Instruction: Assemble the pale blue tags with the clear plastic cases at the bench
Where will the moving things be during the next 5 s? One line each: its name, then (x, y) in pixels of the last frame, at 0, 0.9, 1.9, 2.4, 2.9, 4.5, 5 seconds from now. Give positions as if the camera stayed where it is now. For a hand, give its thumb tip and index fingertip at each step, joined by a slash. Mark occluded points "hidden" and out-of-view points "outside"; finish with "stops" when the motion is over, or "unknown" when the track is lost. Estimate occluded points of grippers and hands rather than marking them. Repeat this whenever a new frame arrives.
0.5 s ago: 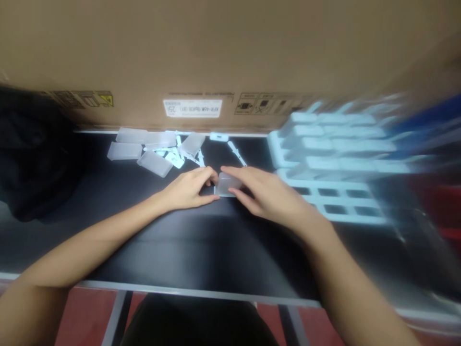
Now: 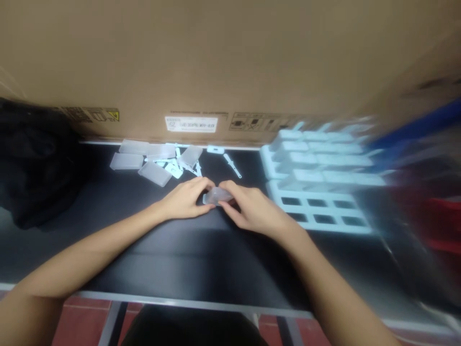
pale blue slotted tag: (207, 199) (209, 189) (212, 195) (206, 193) (206, 200) (386, 201) (372, 199)
pale blue plastic stick: (232, 165) (231, 183) hidden hidden hidden hidden hidden
left hand: (213, 205)/(212, 191) (209, 199)/(207, 187) (211, 207)/(208, 196) (202, 203)/(199, 196) (208, 221)/(209, 189) (216, 212)/(220, 207) (214, 210)/(218, 204)
right hand: (225, 202)/(218, 194) (239, 190)/(236, 174) (213, 197)/(208, 184) (216, 198)/(222, 163) (229, 191)/(236, 144) (358, 191)/(369, 193) (331, 198)/(364, 196)

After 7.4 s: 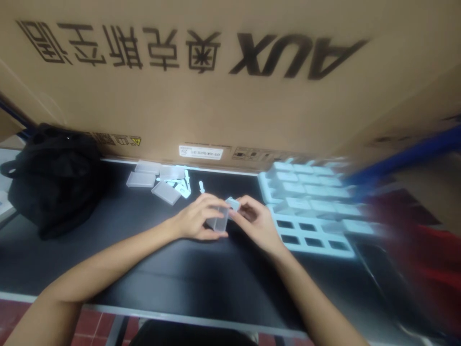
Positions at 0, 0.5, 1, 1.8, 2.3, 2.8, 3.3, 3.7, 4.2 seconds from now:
pale blue slotted tag: (233, 204) (228, 220) (222, 222) (215, 227) (216, 226) (228, 223) (223, 222) (224, 221) (223, 216)
pale blue plastic stick: (225, 202) (225, 202) (225, 202) (226, 201) (231, 204) (250, 216) (244, 223) hidden hidden
left hand: (224, 236)/(221, 218) (223, 249)/(222, 209) (225, 243)/(231, 204) (218, 238)/(223, 224) (221, 240)/(224, 219) (226, 236)/(229, 213) (227, 238)/(225, 219) (222, 229)/(222, 219) (222, 225)/(222, 207)
right hand: (228, 211)/(236, 214) (224, 221)/(234, 225) (217, 217)/(230, 233) (227, 213)/(218, 202) (232, 212)/(231, 213) (241, 215)/(236, 218) (234, 222)/(230, 226) (219, 223)/(220, 212) (218, 220)/(222, 204)

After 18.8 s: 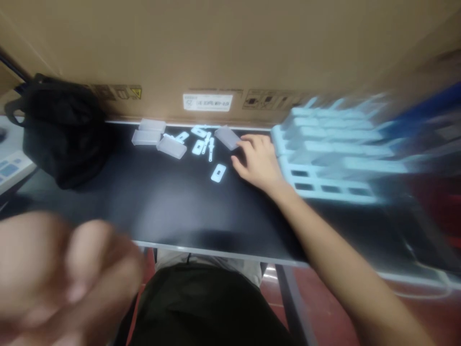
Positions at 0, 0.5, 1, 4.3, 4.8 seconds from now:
clear plastic case: (171, 146) (171, 146) (171, 146) (245, 156) (242, 158)
right hand: (235, 157)/(235, 145) (235, 158)/(235, 147) (236, 158)/(236, 148) (242, 166)/(245, 154) (241, 166)/(243, 156)

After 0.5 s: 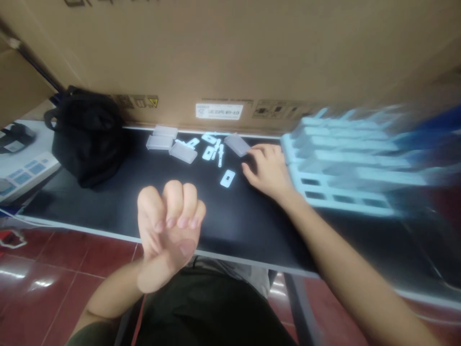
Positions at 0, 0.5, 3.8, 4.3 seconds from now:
clear plastic case: (183, 152) (183, 152) (255, 162) (252, 164)
left hand: (207, 246)/(156, 230) (179, 237)/(147, 240) (120, 290)/(120, 291) (112, 289)/(113, 293)
right hand: (245, 165)/(245, 154) (245, 164)/(245, 154) (252, 172)/(255, 161) (250, 173)/(253, 163)

